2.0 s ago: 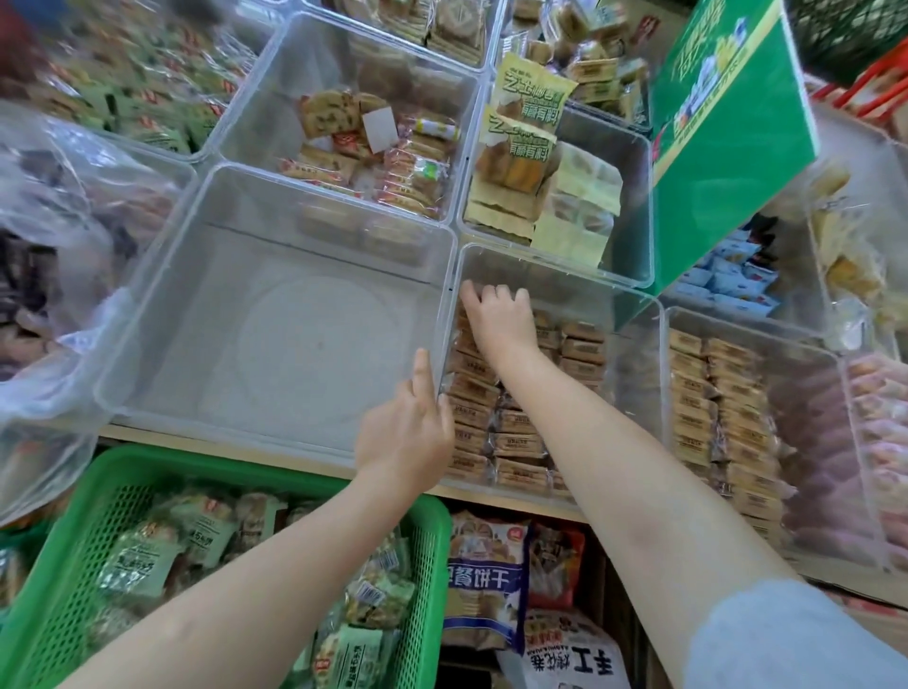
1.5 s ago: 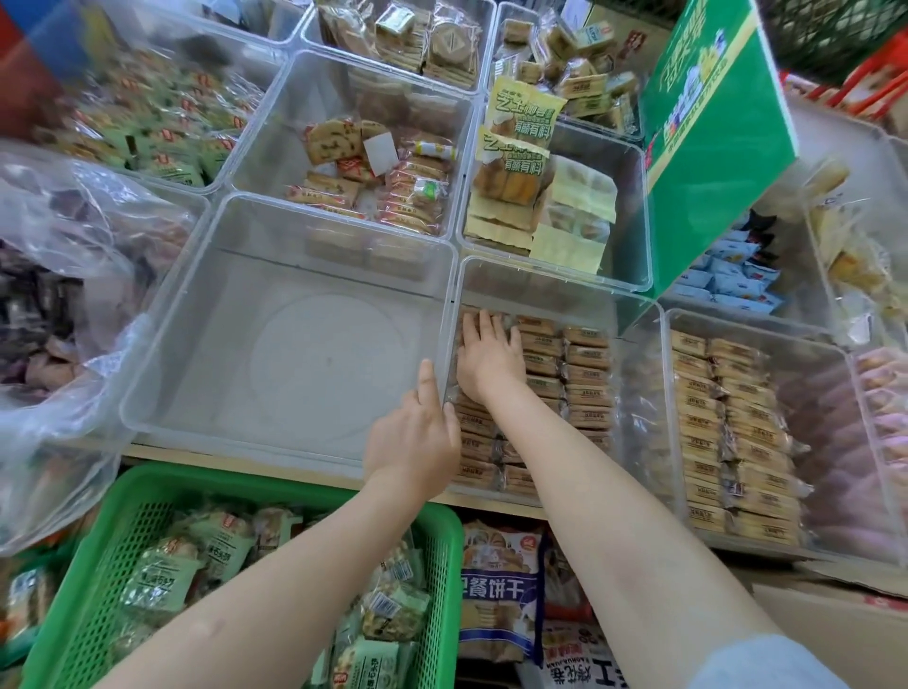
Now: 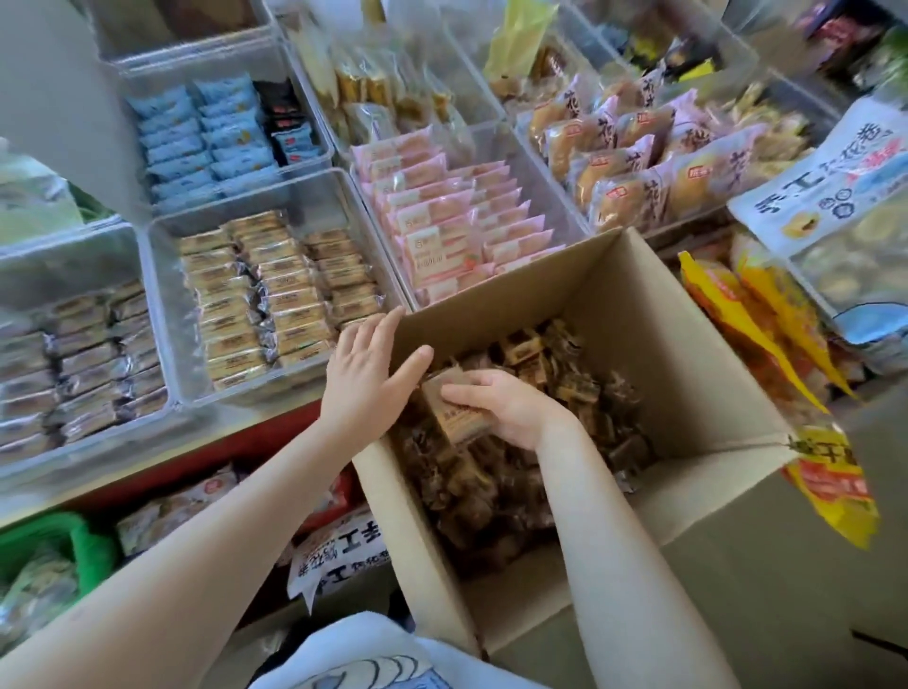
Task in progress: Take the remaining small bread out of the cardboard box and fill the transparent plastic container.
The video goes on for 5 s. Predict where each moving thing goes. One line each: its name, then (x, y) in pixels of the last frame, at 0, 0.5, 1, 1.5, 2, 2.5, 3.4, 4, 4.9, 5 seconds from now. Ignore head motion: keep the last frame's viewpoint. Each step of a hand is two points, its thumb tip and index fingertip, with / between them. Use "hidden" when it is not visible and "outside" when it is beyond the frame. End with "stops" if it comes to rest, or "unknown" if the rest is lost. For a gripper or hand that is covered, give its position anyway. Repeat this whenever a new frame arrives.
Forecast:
small wrapped brown bread: (457, 406) (200, 397) outside outside stops
small wrapped brown bread: hidden hidden hidden hidden hidden (479, 373) (191, 397) outside stops
left hand: (427, 344)/(405, 309) (107, 385)/(128, 384) outside outside (398, 371)/(372, 305) (413, 368)/(394, 303) (104, 397)/(115, 383) outside (404, 408)/(348, 369) (426, 413)/(367, 375)
right hand: (443, 384)/(432, 389) (161, 397)/(169, 384) outside (2, 446)/outside (523, 371)/(505, 378) (475, 379)/(488, 377) (162, 402)/(170, 391) outside (432, 346)/(424, 360) (455, 377)/(457, 382)

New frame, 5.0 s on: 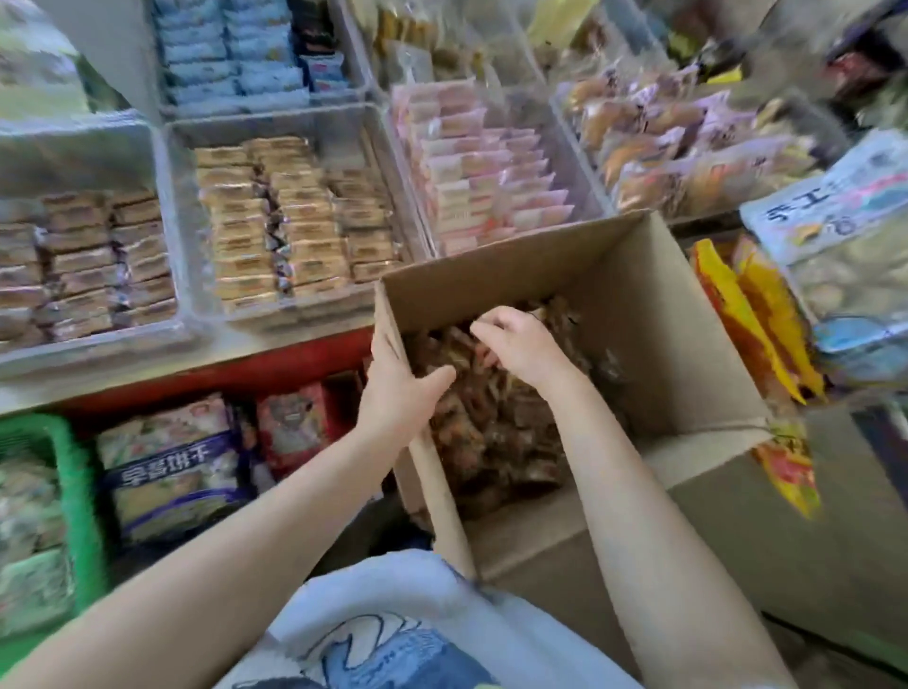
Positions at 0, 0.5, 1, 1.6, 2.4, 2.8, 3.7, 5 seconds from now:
open cardboard box: (560, 391) (556, 380) (546, 367) stops
small wrapped brown bread: hidden hidden (448, 309) (54, 357) outside stops
small wrapped brown bread: hidden hidden hidden hidden hidden hidden (495, 378) outside
left hand: (449, 359)/(391, 317) (424, 370)/(394, 330) (395, 297)/(380, 295) outside outside (290, 354)/(278, 313) (486, 389)/(485, 341) outside
right hand: (475, 331)/(473, 337) (466, 468)/(464, 440) (462, 314)/(445, 322) outside/(15, 341) outside (384, 306)/(371, 331) (505, 348)/(502, 344) outside

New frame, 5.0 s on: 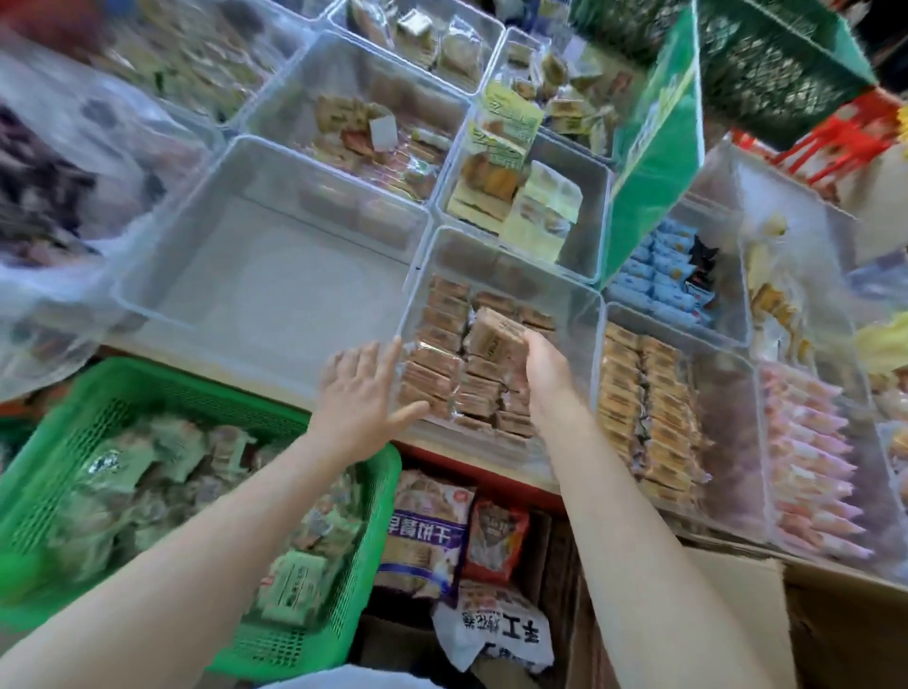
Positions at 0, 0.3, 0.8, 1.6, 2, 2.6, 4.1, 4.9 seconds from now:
open cardboard box: (802, 625) (802, 625) (802, 625) (802, 625) (802, 625) (802, 625) (802, 625) outside
small wrapped brown bread: (498, 338) (434, 340) stops
small wrapped brown bread: hidden hidden hidden hidden hidden outside (435, 324) hidden
left hand: (427, 399)/(393, 334) (427, 395)/(392, 330) (422, 395)/(391, 339) (840, 631)/(875, 565) (815, 618)/(876, 568) outside (402, 375)/(386, 336) (799, 629)/(734, 548)
right hand: (518, 328)/(502, 335) (451, 347)/(445, 344) (475, 359)/(464, 348) outside outside/(816, 675) outside (452, 327)/(449, 320) (876, 633)/(844, 626)

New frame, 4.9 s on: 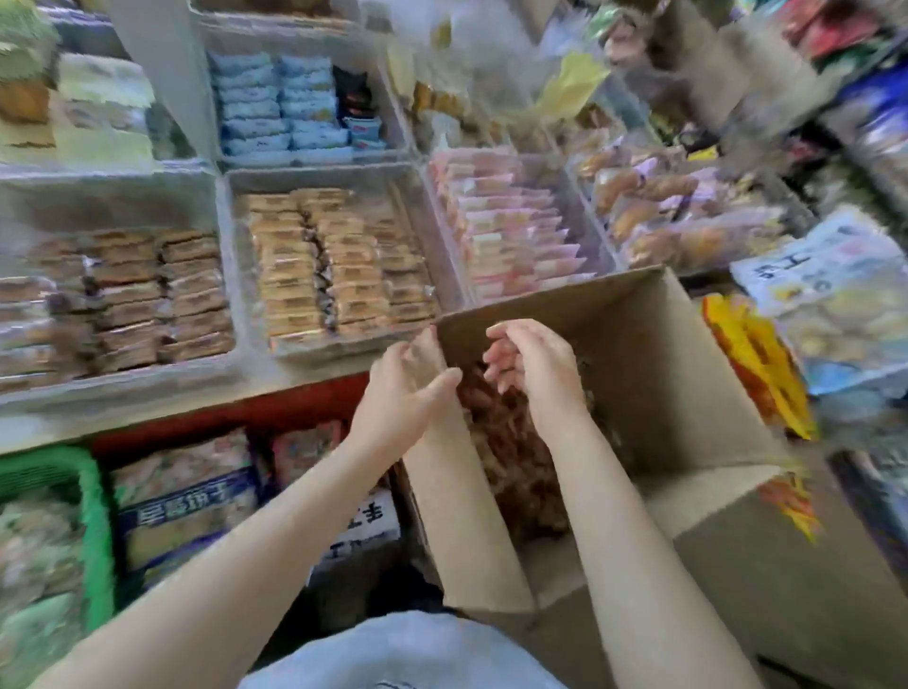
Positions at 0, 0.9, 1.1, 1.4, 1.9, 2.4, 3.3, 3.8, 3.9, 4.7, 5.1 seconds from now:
open cardboard box: (589, 426) (604, 425) (606, 427) (597, 436) (597, 436) (597, 436) (597, 436) (588, 420) (585, 422) (592, 422) (573, 413)
small wrapped brown bread: hidden hidden (501, 386) (507, 345) (290, 318) (24, 223) (30, 262) stops
small wrapped brown bread: hidden hidden hidden hidden hidden hidden hidden hidden hidden (474, 418) (456, 325)
left hand: (462, 373)/(413, 339) (471, 422)/(450, 353) (483, 408)/(459, 368) (507, 337)/(493, 316) (257, 303)/(245, 266) (51, 369)/outside (299, 351)/(285, 329) (463, 419)/(435, 345) (466, 422)/(439, 348) (475, 415)/(438, 344) (411, 302)/(412, 297)
right hand: (518, 337)/(497, 347) (487, 442)/(495, 422) (490, 398)/(506, 369) (487, 366)/(504, 319) (286, 297)/(288, 304) (25, 234)/(14, 211) (358, 296)/(333, 302) (496, 415)/(494, 418) (489, 433)/(487, 434) (481, 413)/(474, 406) (475, 324)/(451, 305)

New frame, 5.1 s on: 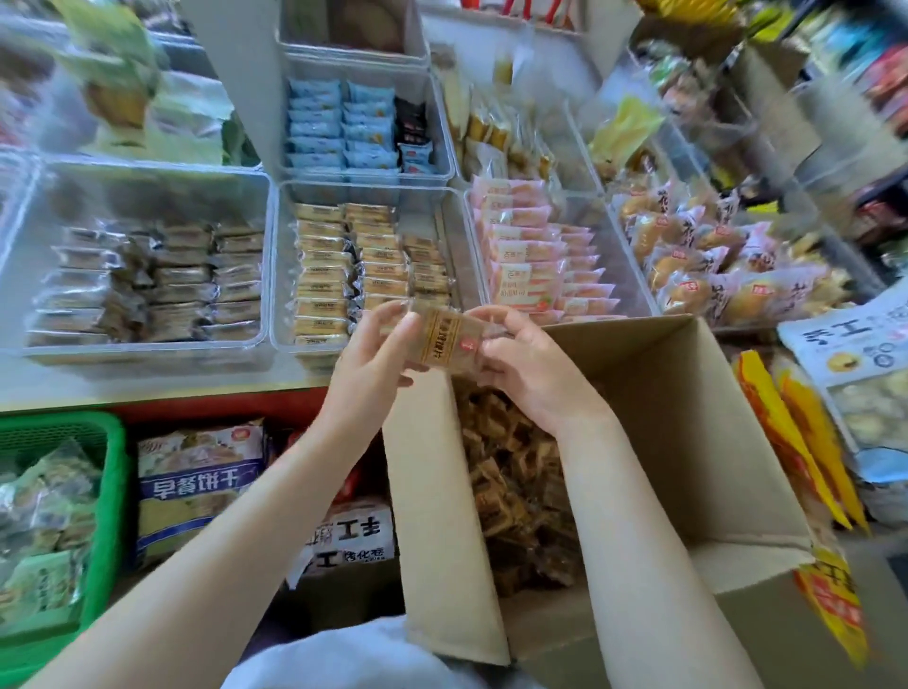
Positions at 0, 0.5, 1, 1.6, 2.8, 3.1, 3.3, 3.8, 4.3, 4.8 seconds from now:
open cardboard box: (589, 483) (589, 483) (589, 483) (589, 483) (601, 473) (617, 482) (469, 395) stops
small wrapped brown bread: (451, 340) (148, 268) (92, 226) stops
small wrapped brown bread: hidden hidden hidden hidden (464, 401) (491, 359) (406, 310) (139, 253) (85, 171) (93, 204)
left hand: (406, 310)/(411, 306) (94, 278)/(80, 254) (69, 311)/(57, 277) (212, 325)/(223, 316) (444, 399)/(453, 344) (430, 371)/(430, 354) (281, 327)/(301, 327) (24, 280)/outside outside outside
right hand: (471, 340)/(451, 320) (139, 253)/(157, 256) (103, 228)/(104, 211) (258, 296)/(232, 307) (480, 388)/(479, 389) (516, 339)/(501, 336) (418, 307)/(418, 303) (128, 262)/(137, 236) (98, 182)/(82, 156) (84, 233)/(94, 205)

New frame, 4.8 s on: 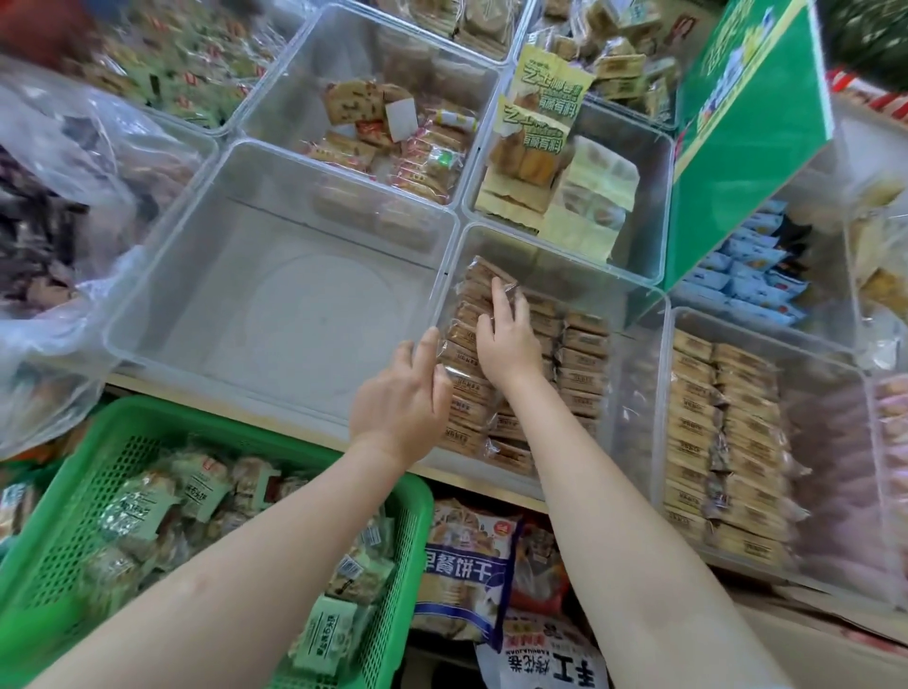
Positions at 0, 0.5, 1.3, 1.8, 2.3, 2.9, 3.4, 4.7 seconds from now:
open cardboard box: (830, 646) (830, 646) outside outside outside outside hidden hidden
small wrapped brown bread: hidden hidden hidden outside (888, 654) (571, 350) (572, 283) (508, 280)
left hand: (442, 364)/(431, 326) (466, 403)/(463, 371) outside outside/(903, 684) outside (493, 353)/(493, 313) (520, 308)/(497, 276) (492, 282)/(486, 266)
right hand: (485, 313)/(494, 279) (586, 440)/(564, 426) outside outside outside/(867, 645) (567, 374)/(582, 346) (570, 300)/(583, 272) (507, 283)/(521, 292)

